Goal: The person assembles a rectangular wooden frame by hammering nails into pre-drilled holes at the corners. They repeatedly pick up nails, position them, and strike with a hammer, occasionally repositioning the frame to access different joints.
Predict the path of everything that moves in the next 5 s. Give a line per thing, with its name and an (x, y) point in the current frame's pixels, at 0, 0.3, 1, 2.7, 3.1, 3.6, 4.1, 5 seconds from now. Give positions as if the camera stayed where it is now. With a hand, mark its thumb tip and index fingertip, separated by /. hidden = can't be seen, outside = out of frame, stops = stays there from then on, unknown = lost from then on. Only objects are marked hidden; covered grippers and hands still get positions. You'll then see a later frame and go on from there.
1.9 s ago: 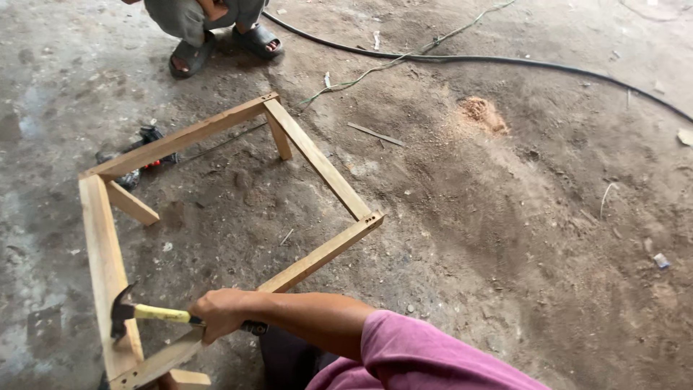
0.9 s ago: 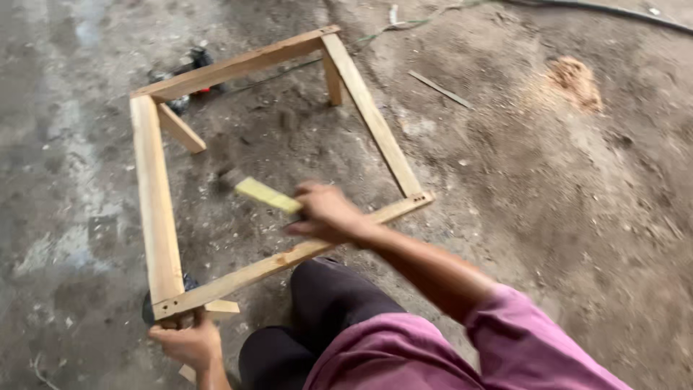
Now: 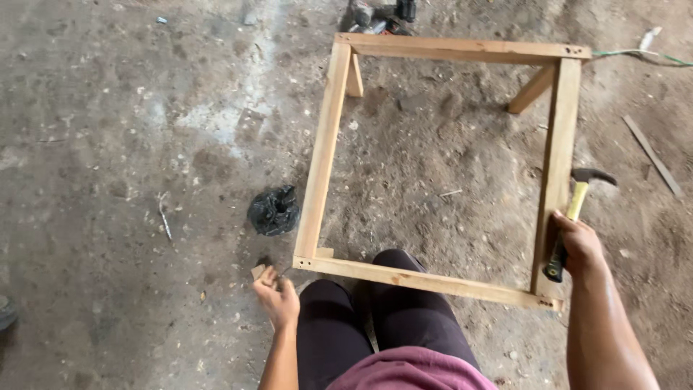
rectangular wooden frame with legs: (559, 168) (558, 168) (568, 184) (562, 241) (573, 180) (542, 175) (528, 198) (524, 207)
claw hammer with yellow and black handle: (573, 212) (574, 211) (579, 240) hidden (578, 226) (530, 221) (520, 240) (517, 244)
short wooden leg piece: (261, 273) (261, 273) (261, 273) (276, 288) (283, 298) (393, 286) (416, 298) (425, 300)
left hand: (288, 271)/(270, 266) (321, 215)/(283, 211) (323, 171)/(299, 166) (289, 300)/(273, 298) (304, 293)/(296, 284) (414, 286)/(400, 277) (429, 291)/(421, 284) (444, 296)/(434, 278)
right hand: (555, 208)/(549, 209) (563, 214)/(552, 219) (563, 235)/(554, 238) (570, 237)/(563, 233) (554, 212)/(553, 204) (518, 205)/(505, 202) (511, 224)/(496, 220) (515, 223)/(489, 219)

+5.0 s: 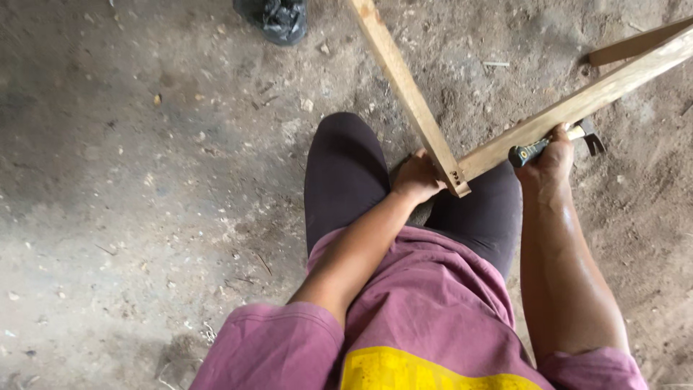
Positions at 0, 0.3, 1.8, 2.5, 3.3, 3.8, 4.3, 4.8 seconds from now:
rectangular wooden frame with legs: (593, 97) (581, 101) outside outside outside outside outside outside
claw hammer with yellow and black handle: (558, 140) (560, 136) outside outside outside outside outside outside
short wooden leg piece: (433, 173) (437, 172) (572, 82) outside outside (683, 18) (623, 32) (583, 43)
left hand: (451, 176)/(445, 156) (453, 178)/(449, 160) (654, 27)/outside outside outside outside outside outside
right hand: (572, 114)/(539, 104) (566, 117)/(539, 109) outside outside outside outside outside outside

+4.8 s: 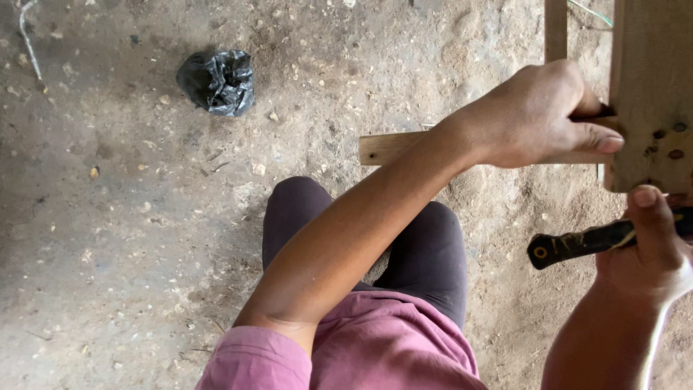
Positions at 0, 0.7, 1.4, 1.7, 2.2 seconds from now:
rectangular wooden frame with legs: (653, 87) (620, 92) (555, 83) (422, 64) (282, 43)
claw hammer with yellow and black handle: (623, 234) (606, 235) (604, 217) (511, 175) (311, 194)
short wooden leg piece: (487, 149) (470, 160) (435, 162) (366, 163) (285, 168)
left hand: (614, 146)/(587, 142) (573, 153)/(575, 134) (512, 161)/(518, 141) (396, 162)/(419, 95) (299, 173)/(322, 150)
right hand: (643, 205)/(638, 211) (601, 187)/(620, 198) (542, 197)/(574, 202) (427, 198)/(456, 181) (314, 202)/(320, 170)

